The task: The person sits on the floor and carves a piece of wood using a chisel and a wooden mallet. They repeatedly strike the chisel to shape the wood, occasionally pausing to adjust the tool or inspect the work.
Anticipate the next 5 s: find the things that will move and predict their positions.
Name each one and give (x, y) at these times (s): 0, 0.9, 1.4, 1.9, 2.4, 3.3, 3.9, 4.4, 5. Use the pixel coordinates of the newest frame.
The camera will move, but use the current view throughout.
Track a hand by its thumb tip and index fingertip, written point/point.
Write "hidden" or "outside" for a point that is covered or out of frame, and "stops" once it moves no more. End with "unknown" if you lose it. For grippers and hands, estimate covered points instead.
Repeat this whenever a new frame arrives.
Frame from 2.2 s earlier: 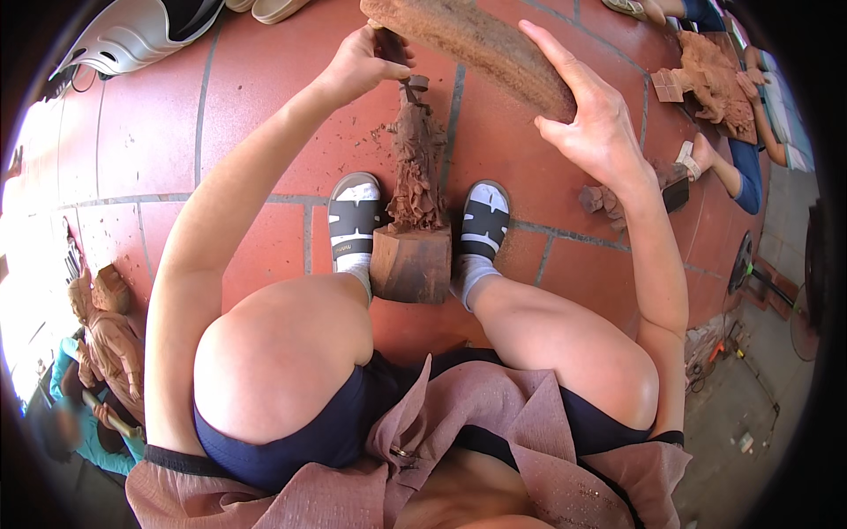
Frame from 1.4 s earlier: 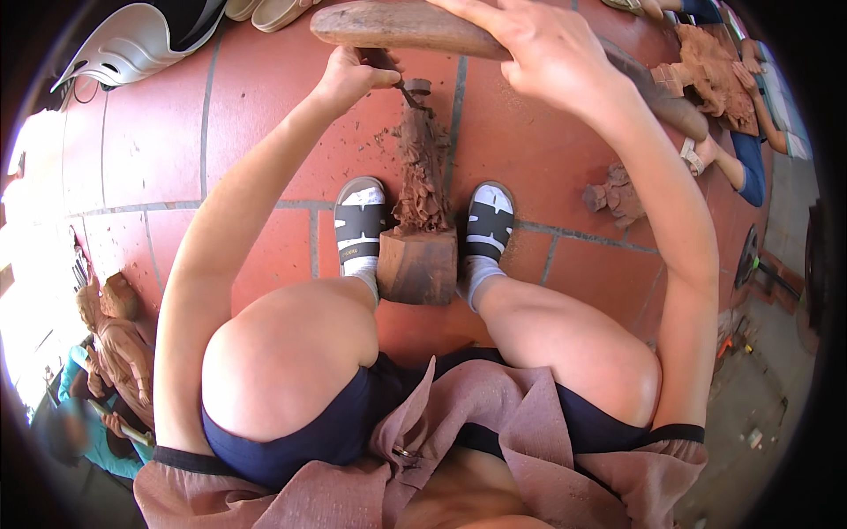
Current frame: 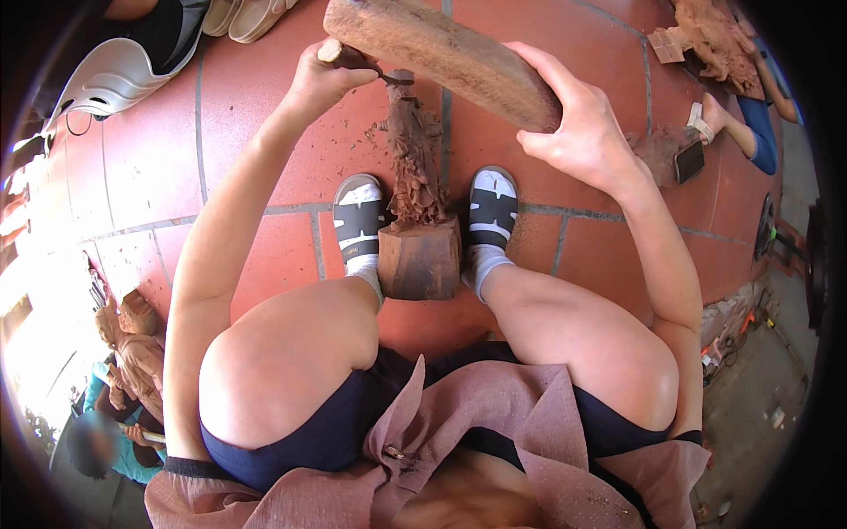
long wooden mallet: (496, 82) (464, 63) (483, 40) (460, 13) (457, 17) (456, 35) (476, 42) (485, 42) (500, 66)
dark-handled chisel: (357, 61) (355, 81) (362, 62) (360, 53) (358, 57) (360, 69) (352, 56) (378, 57) (382, 59)
left hand: (373, 74)/(369, 59) (381, 87)/(377, 61) (378, 74)/(376, 60) (375, 70)/(374, 52) (375, 73)/(372, 55) (375, 79)/(368, 59) (366, 67)/(363, 51) (392, 77)/(391, 60) (403, 75)/(398, 57)
right hand: (535, 126)/(511, 45) (522, 99)/(464, 25) (515, 64)/outside (490, 42)/outside (495, 42)/outside (492, 51)/outside (518, 81)/outside (526, 88)/outside (538, 94)/(501, 21)

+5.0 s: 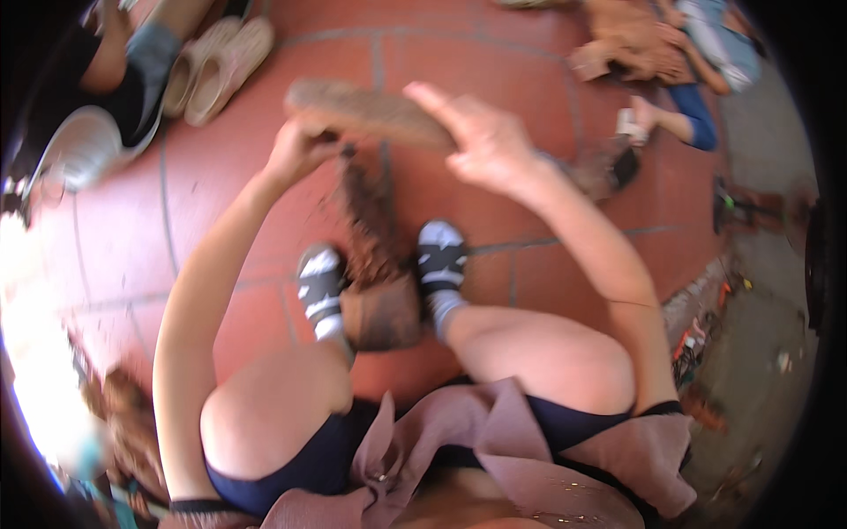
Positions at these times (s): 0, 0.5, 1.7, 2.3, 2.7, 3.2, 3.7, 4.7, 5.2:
long wooden mallet: (426, 130) (431, 141) (440, 141) (442, 141) (433, 135) (434, 140) (433, 146) (432, 157) (438, 140)
dark-handled chisel: (327, 135) (331, 153) (331, 148) (334, 147) (336, 148) (331, 147) (330, 148) (331, 142) (331, 139)
right hand: (463, 148)/(422, 89) (454, 162)/(416, 99) (460, 164)/(430, 98) (462, 166)/(426, 99) (458, 164)/(428, 91) (455, 164)/(421, 98) (453, 172)/(420, 105) (453, 182)/(428, 121) (474, 172)/(450, 109)

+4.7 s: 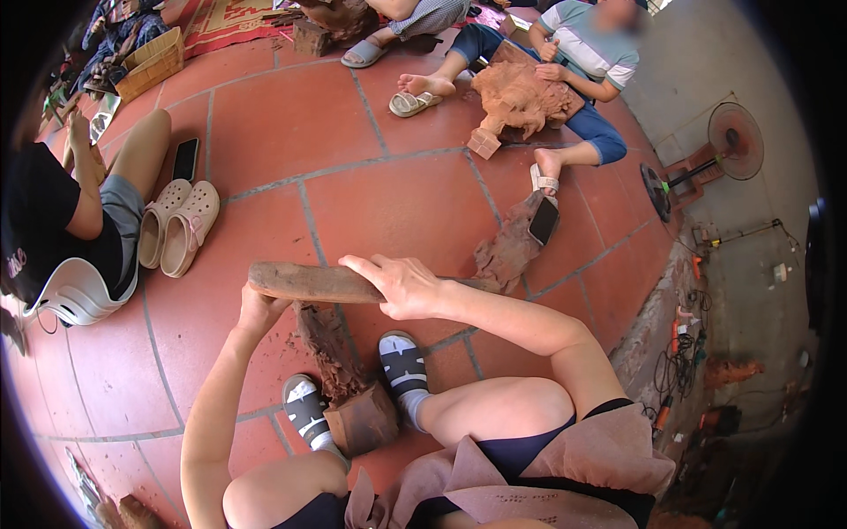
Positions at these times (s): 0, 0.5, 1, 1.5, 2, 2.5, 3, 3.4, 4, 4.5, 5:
long wooden mallet: (360, 284) (361, 269) (358, 264) (347, 264) (370, 274) (367, 275) (371, 270) (371, 260) (357, 266) (356, 265) (343, 250)
dark-handled chisel: (282, 287) (281, 285) (268, 277) (283, 282) (293, 287) (297, 288) (293, 279) (254, 261) (278, 280) (284, 274) (273, 266)
left hand: (295, 293)/(289, 274) (294, 294)/(287, 282) (284, 286)/(277, 274) (296, 292)/(290, 281) (306, 288)/(303, 271) (303, 294)/(300, 278) (304, 287)/(299, 268) (273, 271)/(263, 258) (291, 292)/(284, 279) (297, 285)/(287, 271) (289, 281)/(281, 268)
right hand: (383, 299)/(349, 256) (396, 286)/(362, 242) (397, 284)/(359, 238) (387, 287)/(352, 237) (391, 288)/(357, 246) (389, 291)/(358, 244) (398, 288)/(366, 244) (403, 284)/(380, 236) (390, 286)/(360, 238) (395, 283)/(356, 242) (385, 270)/(342, 223)

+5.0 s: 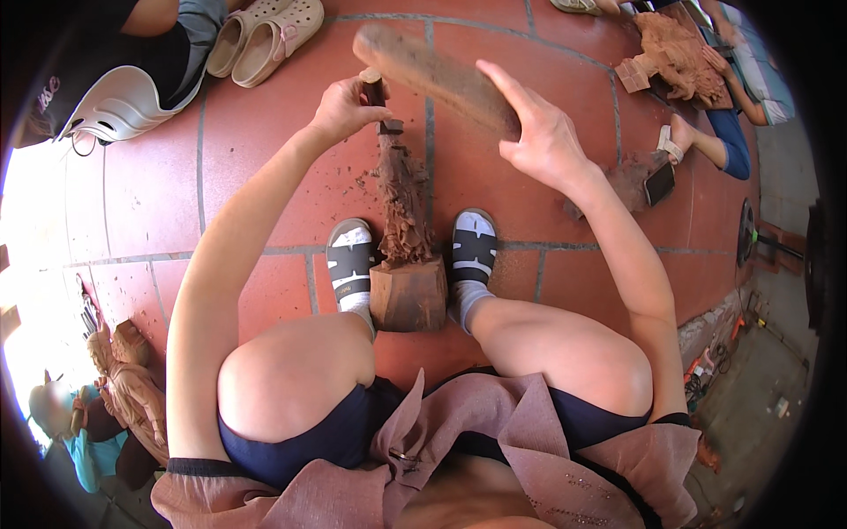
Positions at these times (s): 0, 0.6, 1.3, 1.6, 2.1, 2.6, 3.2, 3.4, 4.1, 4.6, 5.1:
long wooden mallet: (476, 98) (492, 112) (481, 112) (485, 106) (481, 118) (486, 123) (478, 127) (477, 128) (522, 231) (555, 284) hidden
dark-handled chisel: (375, 93) (345, 89) (384, 110) (395, 101) (377, 109) (353, 102) (346, 118) (345, 119) (314, 116) (246, 173) (350, 233)
left hand: (388, 113)/(383, 98) (358, 103)/(348, 84) (390, 125)/(390, 105) (397, 122)/(397, 99) (385, 125)/(382, 101) (367, 118)/(362, 98) (363, 128)/(364, 110) (362, 129)/(363, 109) (327, 115)/(317, 109) (276, 187)/(269, 163) (374, 268)/(388, 259)
right hand: (515, 140)/(489, 68) (521, 157)/(505, 87) (517, 154)/(496, 82) (515, 148)/(498, 77) (525, 161)/(490, 93) (521, 166)/(499, 93) (491, 151)/(456, 85) (487, 148)/(448, 82) (514, 252)/(533, 215) (540, 306)/(561, 293) (530, 315)/(552, 302)

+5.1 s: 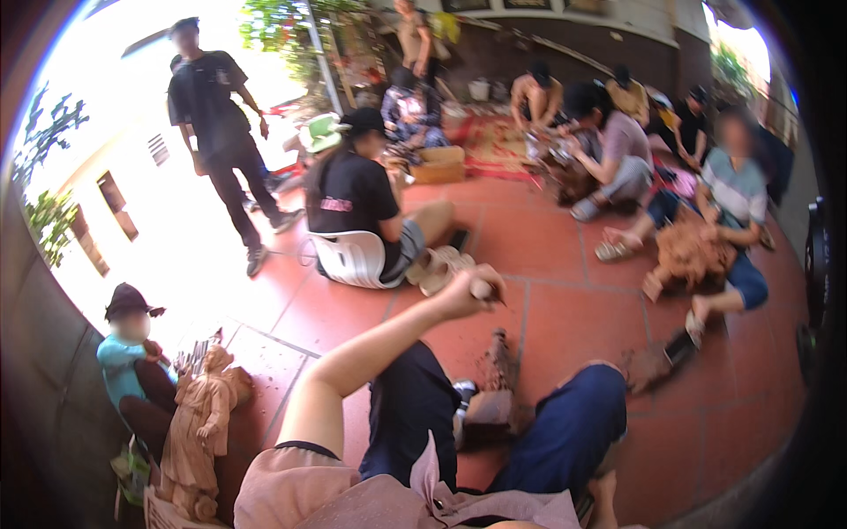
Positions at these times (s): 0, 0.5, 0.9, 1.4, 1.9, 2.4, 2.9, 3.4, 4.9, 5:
dark-handled chisel: (486, 291) (498, 301) (515, 280) (530, 287) (542, 299) (550, 291) (557, 287) (557, 284) (545, 331) (545, 331)
wooden figure carving with block base: (494, 390) (494, 390) (494, 390) (494, 390) (500, 389) stops
left hand: (488, 311)/(493, 298) (501, 319)/(509, 305) (527, 299)/(527, 278) (528, 310)/(522, 275) (485, 430)/(488, 388) (480, 431)/(496, 386) (488, 426)/(507, 383) (491, 415)/(512, 386) (544, 334)/(552, 325) (544, 333)/(552, 324)
right hand: (584, 479)/(606, 471) (605, 453)/(620, 447) (597, 303)/(595, 277) (531, 296)/(532, 282) (533, 313)/(540, 302) (539, 310)/(550, 298) (542, 307)/(568, 306) (541, 301)/(560, 304) (518, 339)/(519, 343) (518, 339)/(519, 342)

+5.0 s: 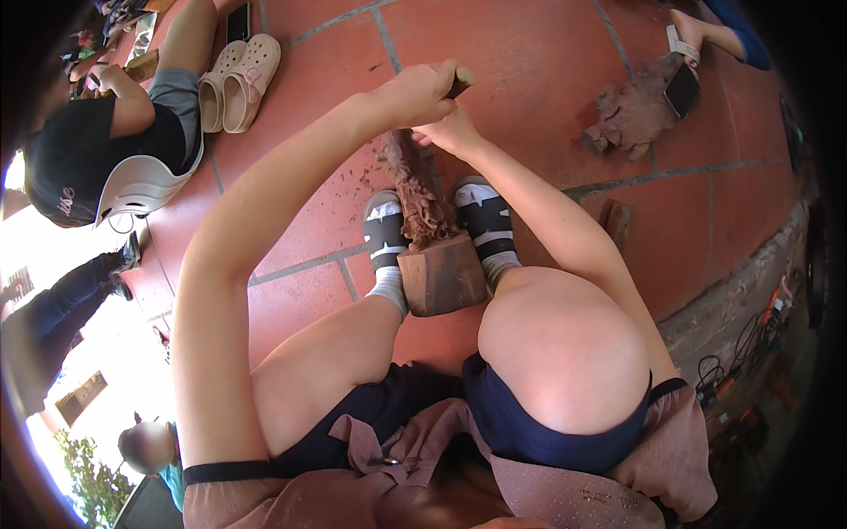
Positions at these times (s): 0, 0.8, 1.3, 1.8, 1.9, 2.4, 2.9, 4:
dark-handled chisel: (450, 91) (434, 77) (413, 71) (432, 79) (434, 82) (445, 81) (451, 89) (449, 96)
left hand: (452, 104)/(459, 81) (445, 93)/(448, 61) (429, 79)/(421, 45) (437, 94)/(442, 63) (440, 96)/(445, 65) (449, 91)/(453, 59) (452, 104)/(458, 73) (433, 304)/(471, 246)
right hand: (407, 121)/(413, 120) (405, 114)/(408, 110) (397, 115)/(398, 108) (405, 117)/(410, 99) (406, 119)/(409, 99) (407, 119)/(405, 114) (407, 120)/(411, 105) (410, 117)/(414, 113)

